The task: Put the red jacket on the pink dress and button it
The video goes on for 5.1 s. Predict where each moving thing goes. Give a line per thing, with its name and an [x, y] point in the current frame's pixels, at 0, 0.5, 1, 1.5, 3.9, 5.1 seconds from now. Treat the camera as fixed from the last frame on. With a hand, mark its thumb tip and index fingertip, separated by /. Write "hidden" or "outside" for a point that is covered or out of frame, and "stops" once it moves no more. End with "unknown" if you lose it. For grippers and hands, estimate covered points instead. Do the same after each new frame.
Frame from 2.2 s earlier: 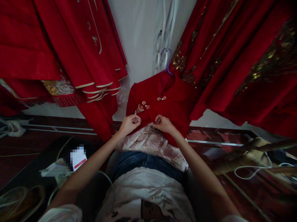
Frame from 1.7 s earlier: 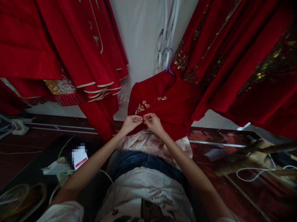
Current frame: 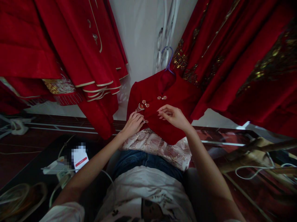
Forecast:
red jacket with flower buttons: [159, 104] [159, 107] [161, 109] [165, 111] [166, 85] [201, 137]
pink brocade dress: [152, 144] [152, 144] [152, 144] [152, 144] [152, 144] [160, 126]
left hand: [144, 122]/[145, 121] [144, 109]/[146, 105] [149, 105]/[150, 106] [164, 98]/[164, 97] [144, 90]/[141, 86] [138, 83]/[138, 86]
right hand: [160, 113]/[159, 112] [164, 111]/[163, 110] [167, 110]/[166, 109] [170, 109]/[169, 108] [192, 85]/[190, 84] [203, 86]/[201, 88]

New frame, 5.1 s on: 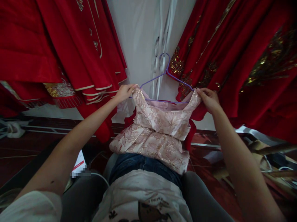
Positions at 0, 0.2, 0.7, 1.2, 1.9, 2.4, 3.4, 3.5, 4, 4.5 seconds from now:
pink brocade dress: [157, 128] [157, 129] [158, 137] [160, 137] [160, 137] [157, 135] [156, 131] stops
left hand: [136, 87]/[136, 90] [131, 93]/[129, 97] [157, 107]/[154, 109] [163, 114]/[162, 115] [164, 116]/[162, 117] [147, 95]/[147, 99] [129, 88]/[129, 90] [129, 88]/[129, 91] [123, 95]/[124, 96] [132, 83]/[135, 90]
right hand: [198, 90]/[197, 92] [203, 94]/[202, 94] [188, 105]/[186, 106] [202, 106]/[201, 107] [204, 95]/[203, 97] [189, 87]/[189, 89] [192, 84]/[193, 87] [192, 84]/[193, 87] [191, 85]/[193, 88] [190, 87]/[191, 89]

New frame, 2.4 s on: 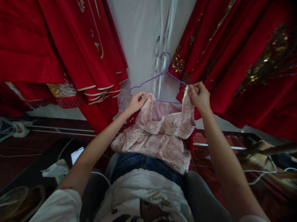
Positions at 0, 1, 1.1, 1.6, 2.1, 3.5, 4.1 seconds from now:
red jacket with flower buttons: [190, 141] [190, 141] [190, 141] [190, 141] [190, 141] [145, 111] [144, 109]
pink brocade dress: [158, 134] [157, 131] [157, 131] [157, 131] [157, 131] [164, 133] [156, 144]
left hand: [148, 95]/[148, 98] [130, 88]/[130, 90] [130, 88]/[130, 91] [124, 95]/[125, 96] [133, 83]/[136, 90] [158, 74]/[158, 77] [153, 83]/[151, 87]

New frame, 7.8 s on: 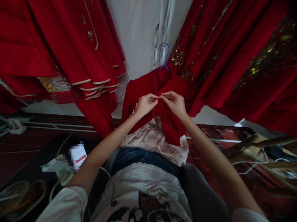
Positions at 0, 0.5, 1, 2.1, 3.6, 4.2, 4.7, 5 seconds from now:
red jacket with flower buttons: [160, 106] [161, 107] [160, 103] [154, 101] [156, 103] stops
left hand: [157, 101]/[158, 99] [159, 100]/[160, 99] [159, 106]/[160, 100] [139, 102]/[138, 103] [137, 119]/[142, 115] [140, 119]/[141, 117] [140, 118]/[139, 116] [141, 118]/[139, 115]
right hand: [162, 97]/[161, 95] [161, 98]/[161, 94] [159, 107]/[163, 92] [148, 108]/[153, 100] [154, 119]/[153, 117] [153, 124]/[154, 118] [143, 118]/[142, 114] [143, 116]/[142, 115]

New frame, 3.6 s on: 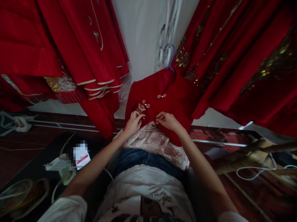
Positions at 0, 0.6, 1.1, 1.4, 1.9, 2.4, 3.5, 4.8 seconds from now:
left hand: [141, 120]/[145, 116] [143, 120]/[144, 118] [143, 119]/[142, 117] [144, 119]/[143, 116] [144, 120]/[143, 117] [142, 119]/[142, 116] [145, 117]/[146, 118] [163, 99]/[164, 96]
right hand: [157, 121]/[157, 119] [156, 125]/[157, 120] [146, 119]/[145, 115] [146, 117]/[145, 116] [146, 117]/[144, 116] [146, 117]/[144, 117] [160, 110]/[158, 108] [167, 107]/[165, 106]

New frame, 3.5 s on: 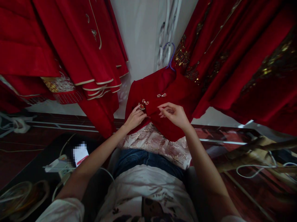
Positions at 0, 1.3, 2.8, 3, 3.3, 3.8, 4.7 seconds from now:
red jacket with flower buttons: [157, 105] [162, 110] [169, 84] [168, 82] [169, 83] [207, 117] [202, 132]
pink brocade dress: [153, 141] [153, 141] [153, 141] [153, 141] [153, 141] [161, 126] [160, 128]
left hand: [146, 116]/[147, 117] [164, 98]/[164, 95] unknown
right hand: [161, 110]/[159, 108] [168, 107]/[166, 105] [185, 84]/[192, 80] [193, 79]/[195, 77] [198, 78]/[200, 77] [205, 75]/[200, 91] [204, 102]/[201, 103]

